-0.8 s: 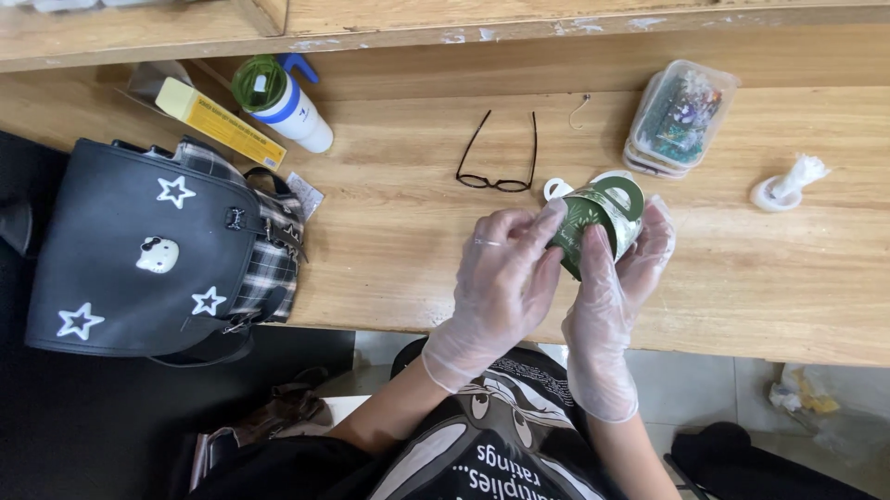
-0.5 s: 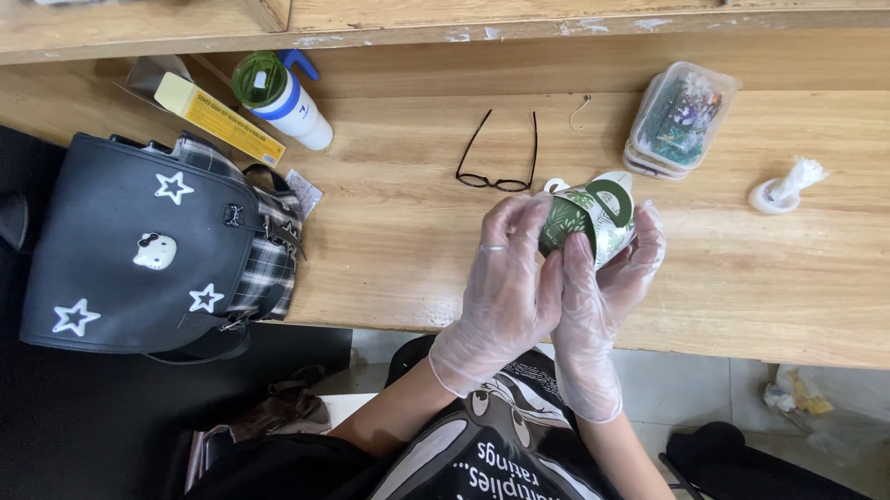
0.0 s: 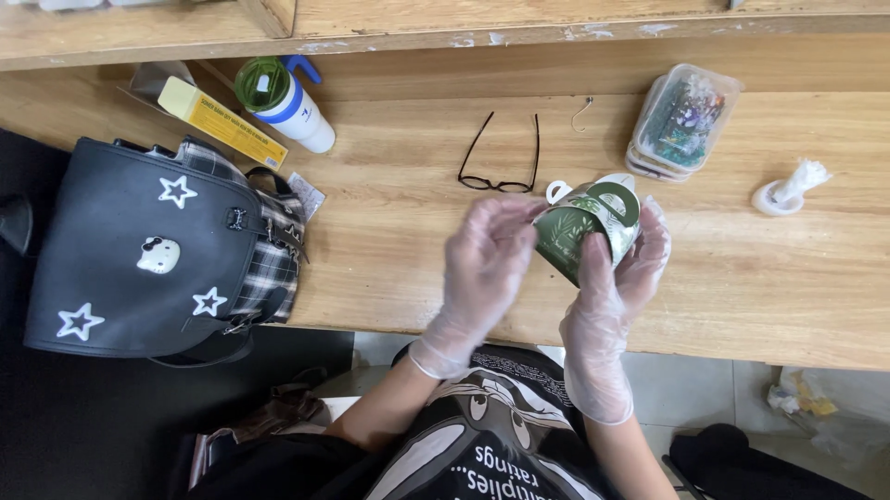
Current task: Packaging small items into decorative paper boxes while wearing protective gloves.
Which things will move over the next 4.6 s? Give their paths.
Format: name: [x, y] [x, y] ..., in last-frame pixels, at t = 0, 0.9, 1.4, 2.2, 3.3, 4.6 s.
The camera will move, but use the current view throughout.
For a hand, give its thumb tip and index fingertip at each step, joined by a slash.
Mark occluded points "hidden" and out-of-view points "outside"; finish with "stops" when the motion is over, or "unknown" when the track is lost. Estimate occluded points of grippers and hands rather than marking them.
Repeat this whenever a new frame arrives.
green leaf-patterned paper box: [584, 231] [554, 241] [557, 245] [572, 248] [647, 303] [733, 252]
white unfolded petal-shaped paper box: [598, 193] [598, 193] [598, 193] [598, 193] [598, 193] [596, 219]
left hand: [535, 235]/[535, 214] [521, 229]/[529, 200] [524, 240]/[543, 201] [541, 237]/[553, 201] [546, 266]/[556, 285] [541, 225]/[521, 215]
right hand: [592, 237]/[649, 205] [544, 249]/[597, 201] [567, 246]/[599, 200] [622, 236]/[586, 204] [671, 307]/[674, 309] [608, 239]/[608, 216]

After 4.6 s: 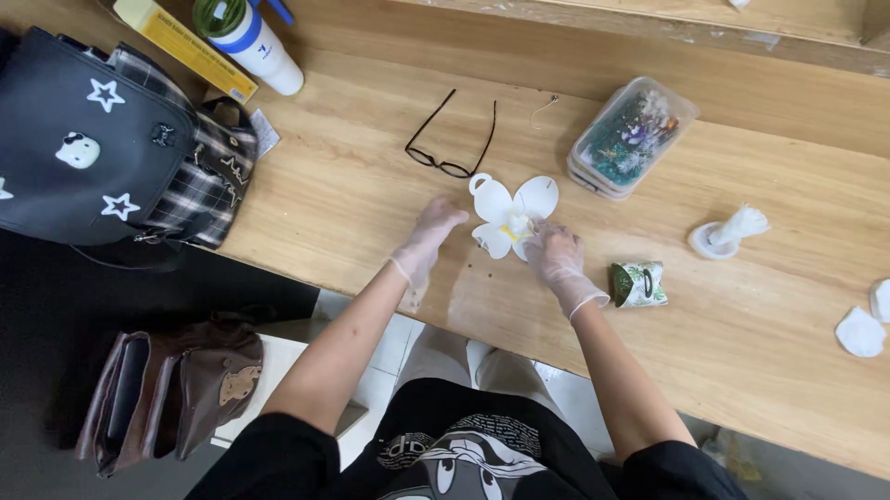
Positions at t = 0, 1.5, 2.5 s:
white and yellow candle: [516, 226] hidden [422, 256]
left hand: [462, 213]/[450, 200] [511, 237]/[511, 229] [437, 215]/[438, 221]
right hand: [525, 243]/[534, 221] [508, 279]/[517, 287] [539, 161]/[540, 157]

